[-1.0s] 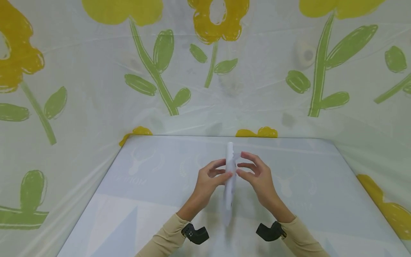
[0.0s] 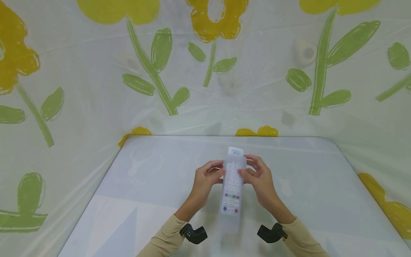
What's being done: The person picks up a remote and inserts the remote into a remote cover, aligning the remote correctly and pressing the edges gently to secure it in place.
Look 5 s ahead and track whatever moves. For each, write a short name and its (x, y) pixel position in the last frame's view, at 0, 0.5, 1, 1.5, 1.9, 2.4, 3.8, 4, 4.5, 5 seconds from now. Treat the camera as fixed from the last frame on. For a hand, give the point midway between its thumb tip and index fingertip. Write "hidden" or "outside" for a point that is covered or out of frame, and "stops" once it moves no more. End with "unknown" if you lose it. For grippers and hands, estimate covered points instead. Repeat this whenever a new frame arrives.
white remote control: (233, 181) (233, 185) (232, 188) (230, 191) (228, 192) (229, 192) (231, 194) (231, 195) (233, 199) (232, 200)
translucent remote cover: (232, 193) (233, 199) (231, 201) (230, 202) (228, 203) (230, 205) (232, 205) stops
left hand: (224, 168) (223, 173) (221, 174) (222, 171) (221, 170) (222, 170) (221, 175) (221, 176) (223, 178) (225, 176)
right hand: (241, 164) (240, 162) (234, 168) (232, 170) (235, 173) (238, 176) (240, 167) (239, 166) (239, 170) (239, 171)

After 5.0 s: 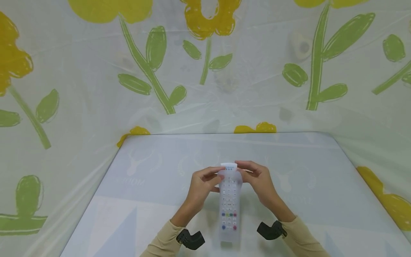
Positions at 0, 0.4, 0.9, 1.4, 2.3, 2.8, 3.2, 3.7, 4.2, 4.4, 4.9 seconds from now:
right hand: (236, 168) (238, 180) (237, 183) (237, 179) (238, 168) (237, 169) (236, 171) (239, 170) (238, 179) (238, 178) (237, 168)

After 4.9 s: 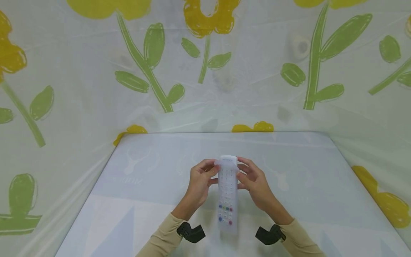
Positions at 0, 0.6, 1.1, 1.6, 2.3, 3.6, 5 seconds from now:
white remote control: (227, 191) (228, 188) (229, 187) (227, 186) (226, 182) (230, 185) (221, 180)
translucent remote cover: (227, 196) (228, 192) (229, 191) (227, 190) (225, 187) (231, 191) (222, 186)
left hand: (219, 165) (221, 165) (225, 166) (223, 164) (219, 162) (217, 169) (218, 155)
right hand: (235, 167) (235, 166) (235, 165) (233, 164) (233, 160) (228, 162) (229, 163)

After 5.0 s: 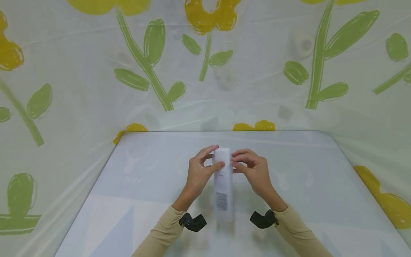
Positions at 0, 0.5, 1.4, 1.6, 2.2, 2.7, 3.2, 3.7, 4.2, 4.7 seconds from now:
white remote control: (222, 181) (224, 184) (229, 189) (229, 190) (225, 188) (227, 193) (228, 194) (229, 192) stops
translucent remote cover: (223, 186) (225, 189) (229, 192) (229, 193) (226, 192) (228, 195) (228, 197) (229, 194) stops
left hand: (220, 155) (222, 159) (218, 165) (219, 166) (221, 162) (224, 165) (224, 168) (221, 168) stops

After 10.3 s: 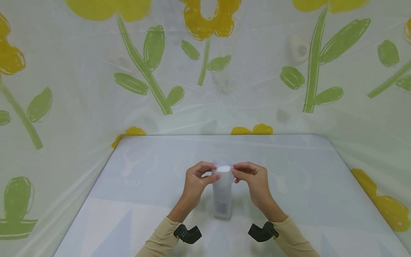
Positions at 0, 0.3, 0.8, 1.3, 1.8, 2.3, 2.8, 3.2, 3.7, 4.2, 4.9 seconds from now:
white remote control: (222, 191) (221, 191) (222, 194) (223, 195) (223, 194) (226, 189) (229, 182) stops
translucent remote cover: (222, 191) (221, 191) (222, 194) (223, 196) (224, 195) (226, 190) (229, 183) stops
left hand: (217, 172) (216, 172) (216, 170) (217, 170) (216, 168) (216, 167) (221, 186) (223, 203) (224, 212) (224, 213) (222, 210)
right hand: (233, 168) (233, 167) (231, 169) (231, 172) (229, 170) (231, 167) (238, 161) (241, 158) (241, 158) (239, 156) (238, 157)

